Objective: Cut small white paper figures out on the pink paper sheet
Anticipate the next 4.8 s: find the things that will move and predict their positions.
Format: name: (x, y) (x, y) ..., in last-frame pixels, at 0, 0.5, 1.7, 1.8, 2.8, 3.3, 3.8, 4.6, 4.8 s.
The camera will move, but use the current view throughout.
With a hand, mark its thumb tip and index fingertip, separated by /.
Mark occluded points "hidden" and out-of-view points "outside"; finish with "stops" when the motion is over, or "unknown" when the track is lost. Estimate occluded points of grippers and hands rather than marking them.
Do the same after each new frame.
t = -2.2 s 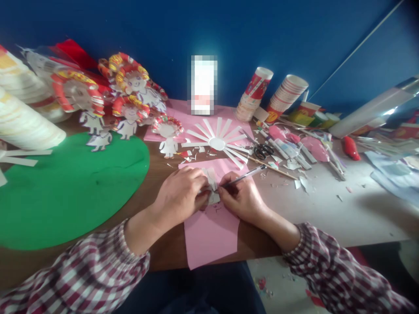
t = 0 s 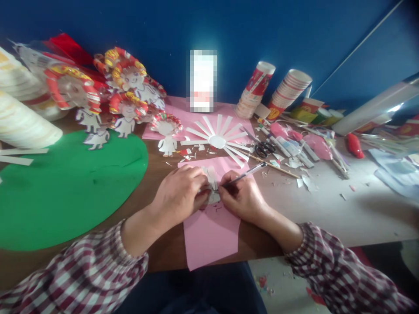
ballpoint pen: (240, 178) (241, 178) (251, 170) (249, 171) (250, 169) (248, 171) (246, 170) (256, 175) (267, 172)
right hand: (220, 191)/(221, 190) (220, 192)/(221, 190) (226, 179)/(229, 178) (225, 180)/(228, 179) (223, 180)/(227, 181) (224, 179)/(227, 181) (224, 178)/(227, 182) (228, 181)/(230, 183) (236, 174)/(238, 177)

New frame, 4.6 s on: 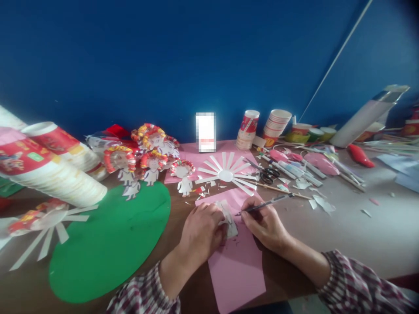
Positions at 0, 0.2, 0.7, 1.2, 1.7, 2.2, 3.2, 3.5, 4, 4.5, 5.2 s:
ballpoint pen: (264, 204) (273, 200) (315, 204) (266, 210) (263, 214) (260, 222) (264, 232) stops
right hand: (242, 213)/(244, 214) (247, 206)/(249, 208) (270, 206)/(271, 206) (243, 221)/(244, 220) (239, 224)/(243, 226) (237, 228)/(239, 228) (240, 233)/(242, 232) (240, 229)/(242, 230) (237, 231)/(239, 231) stops

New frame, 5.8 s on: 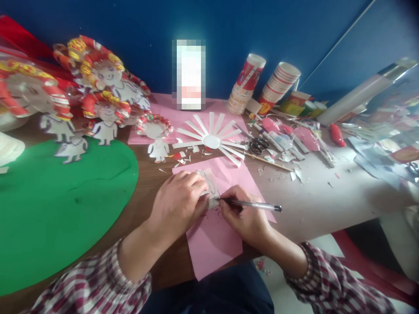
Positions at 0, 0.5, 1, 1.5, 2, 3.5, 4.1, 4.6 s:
ballpoint pen: (249, 204) (249, 203) (260, 192) (263, 191) (251, 188) (249, 189) (250, 188) (246, 191)
right hand: (222, 200)/(223, 201) (223, 200)/(225, 202) (234, 192)/(235, 195) (232, 195)/(233, 195) (225, 195)/(229, 198) (222, 196)/(226, 197) (223, 195)/(225, 196) (221, 198)/(222, 197)

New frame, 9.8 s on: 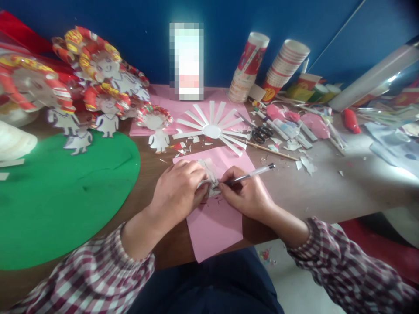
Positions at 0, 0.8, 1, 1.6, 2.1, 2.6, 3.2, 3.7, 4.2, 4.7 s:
ballpoint pen: (245, 176) (244, 176) (244, 175) (248, 174) (258, 185) (247, 218) (232, 218) (232, 219) (232, 219) (265, 177)
right hand: (220, 185)/(223, 185) (220, 185)/(223, 186) (220, 185)/(224, 186) (222, 185)/(225, 185) (227, 181)/(221, 180) (233, 198)/(221, 195) (226, 203)/(213, 195) (225, 205)/(211, 193) (227, 203)/(213, 193) (238, 180)/(229, 181)

